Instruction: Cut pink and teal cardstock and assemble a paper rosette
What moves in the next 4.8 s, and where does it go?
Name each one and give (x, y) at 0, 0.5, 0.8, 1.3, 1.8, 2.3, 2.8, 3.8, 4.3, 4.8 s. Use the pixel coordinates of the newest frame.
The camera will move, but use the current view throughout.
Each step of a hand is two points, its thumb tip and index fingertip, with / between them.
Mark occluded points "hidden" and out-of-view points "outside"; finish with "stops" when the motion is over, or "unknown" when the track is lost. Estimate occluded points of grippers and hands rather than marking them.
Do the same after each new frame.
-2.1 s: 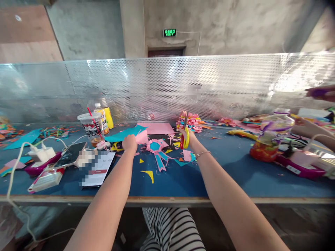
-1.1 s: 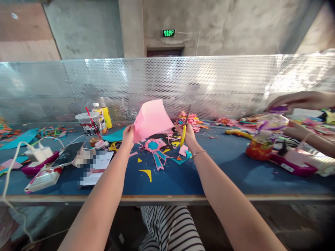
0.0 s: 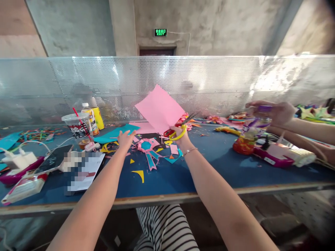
scissors with yellow and red handles: (182, 125) (171, 128) (168, 128) (164, 129) (164, 129) (162, 129) stops
pink cardstock sheet: (160, 110) (147, 110) (142, 110) (135, 106) (129, 106) (128, 102) (134, 103) stops
left hand: (135, 130)/(132, 132) (142, 130)/(143, 131) (148, 132)/(147, 132) (139, 131)/(139, 128) (132, 128)/(132, 127) stops
right hand: (170, 127)/(175, 127) (159, 131)/(163, 129) (155, 132)/(159, 129) (154, 130)/(158, 131) (156, 133)/(162, 133) (155, 134)/(160, 134) (155, 133)/(159, 133) (156, 133)/(159, 135) stops

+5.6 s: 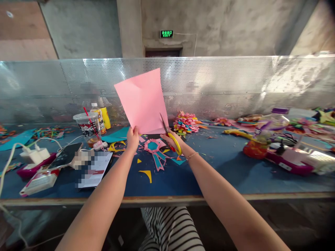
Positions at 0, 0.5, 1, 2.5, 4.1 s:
scissors with yellow and red handles: (167, 132) (167, 131) (168, 131) (170, 130) (174, 129)
pink cardstock sheet: (143, 102) (149, 105) (148, 104) (152, 108) (159, 116)
left hand: (137, 126)/(138, 125) (138, 126)/(139, 125) (139, 126)/(139, 125) (140, 127)/(141, 129) (145, 130)/(145, 134)

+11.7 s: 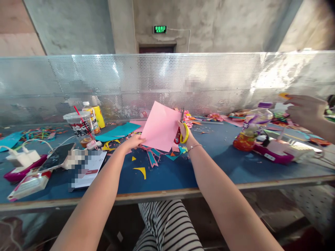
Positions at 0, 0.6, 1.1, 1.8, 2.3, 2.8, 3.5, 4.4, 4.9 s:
scissors with yellow and red handles: (182, 123) (181, 123) (173, 124) (167, 125) (171, 125) (162, 135) (158, 134) (157, 134) (169, 128)
pink cardstock sheet: (160, 126) (156, 122) (137, 123) (143, 126) stops
narrow pink cardstock strip: hidden hidden (168, 127) (153, 127) (153, 129) (137, 119) (155, 122) (153, 120) (139, 131)
left hand: (147, 140)/(143, 142) (146, 137)/(143, 137) (136, 132)/(133, 132) (153, 135)/(150, 126) (147, 132)/(146, 135) (134, 126)/(135, 127) (146, 130)/(146, 132) (147, 130)/(146, 131) (143, 129)/(143, 128)
right hand: (177, 121)/(179, 128) (177, 120)/(178, 127) (169, 121)/(168, 128) (166, 122)/(163, 133) (170, 122)/(166, 132) (160, 139)/(164, 136) (155, 139)/(157, 139) (160, 137)/(160, 139) (169, 132)/(170, 134)

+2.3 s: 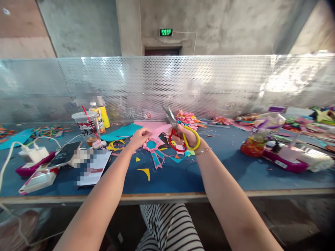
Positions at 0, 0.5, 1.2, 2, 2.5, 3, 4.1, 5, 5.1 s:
scissors with yellow and red handles: (176, 127) (166, 137) (162, 136) (161, 136) (174, 130) hidden (162, 131) (160, 135) (159, 136)
narrow pink cardstock strip: (158, 130) (142, 120) (159, 123) (158, 121) (144, 132) (144, 131) (144, 126) (133, 123) (133, 123)
left hand: (152, 133)/(150, 136) (139, 127)/(140, 128) (150, 131)/(150, 133) (151, 131)/(151, 132) (147, 130)/(147, 130) (147, 127)/(144, 129) (150, 127)/(147, 130) (146, 126)/(144, 127) (146, 126)/(144, 127)
right hand: (176, 124)/(171, 134) (164, 141)/(169, 138) (159, 140)/(162, 140) (164, 139)/(164, 141) (173, 134)/(175, 136) unknown

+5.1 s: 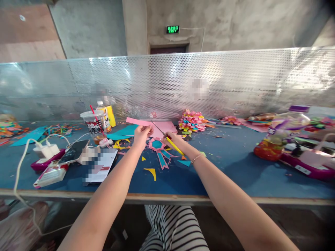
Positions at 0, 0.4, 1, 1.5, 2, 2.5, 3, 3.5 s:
right hand: (161, 140)/(165, 140) (159, 140)/(162, 141) (159, 140)/(162, 142) (159, 140)/(162, 142) (162, 139)/(164, 142) (161, 142)/(164, 144) (160, 143)/(165, 147) (162, 143)/(167, 147)

